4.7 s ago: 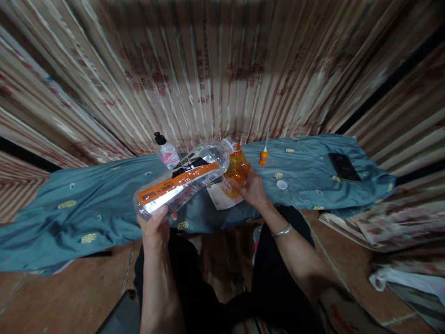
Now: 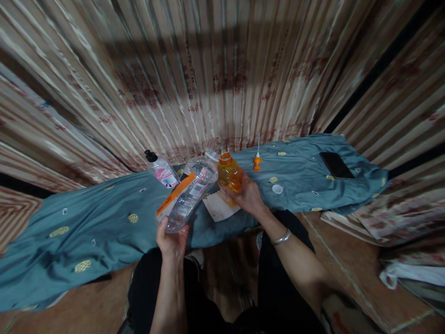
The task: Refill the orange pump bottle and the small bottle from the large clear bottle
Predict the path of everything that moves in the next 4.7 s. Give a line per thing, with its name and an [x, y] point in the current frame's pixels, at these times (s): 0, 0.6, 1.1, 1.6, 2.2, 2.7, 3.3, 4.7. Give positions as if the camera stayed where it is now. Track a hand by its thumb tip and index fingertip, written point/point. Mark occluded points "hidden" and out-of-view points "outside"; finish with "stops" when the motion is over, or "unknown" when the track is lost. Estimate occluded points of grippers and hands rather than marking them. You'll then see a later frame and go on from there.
large clear bottle with orange label: [188, 193] [184, 195] [173, 200] [169, 200] stops
left hand: [166, 216]/[170, 206] [161, 218]/[164, 206] [149, 225]/[150, 215] [148, 226]/[147, 215] [150, 225]/[150, 214] [149, 226]/[150, 216] [149, 227]/[149, 218] [150, 228]/[147, 214]

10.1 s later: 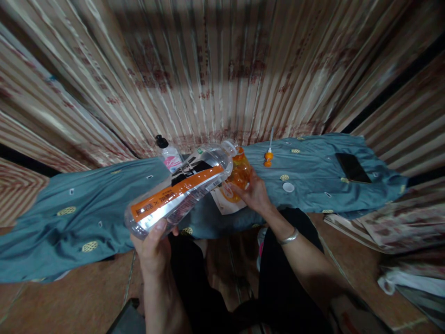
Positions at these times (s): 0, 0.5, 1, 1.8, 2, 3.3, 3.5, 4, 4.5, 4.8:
left hand: [167, 217]/[166, 208] [168, 216]/[165, 207] [167, 216]/[164, 205] [167, 216]/[163, 206] [168, 215]/[161, 204] [170, 215]/[159, 201] [171, 214]/[161, 201] [172, 214]/[159, 201] [173, 213]/[162, 199] [173, 213]/[163, 200]

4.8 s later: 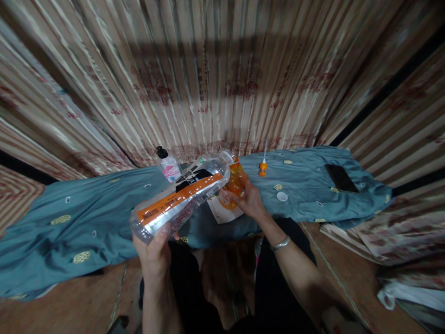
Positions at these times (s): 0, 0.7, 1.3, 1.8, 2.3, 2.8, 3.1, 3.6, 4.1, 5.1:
left hand: [171, 220]/[162, 208] [172, 219]/[163, 208] [172, 219]/[161, 206] [173, 220]/[158, 205] [174, 219]/[160, 210] [172, 220]/[154, 201] [173, 219]/[158, 206] stops

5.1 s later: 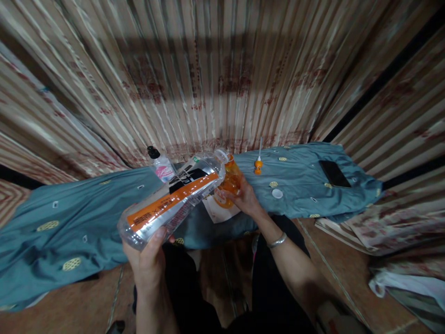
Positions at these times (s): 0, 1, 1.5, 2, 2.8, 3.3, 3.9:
left hand: [165, 223]/[152, 210] [167, 222]/[151, 210] [168, 223]/[151, 210] [168, 223]/[156, 211] [170, 222]/[153, 208] [170, 223]/[156, 208] [175, 229]/[144, 207]

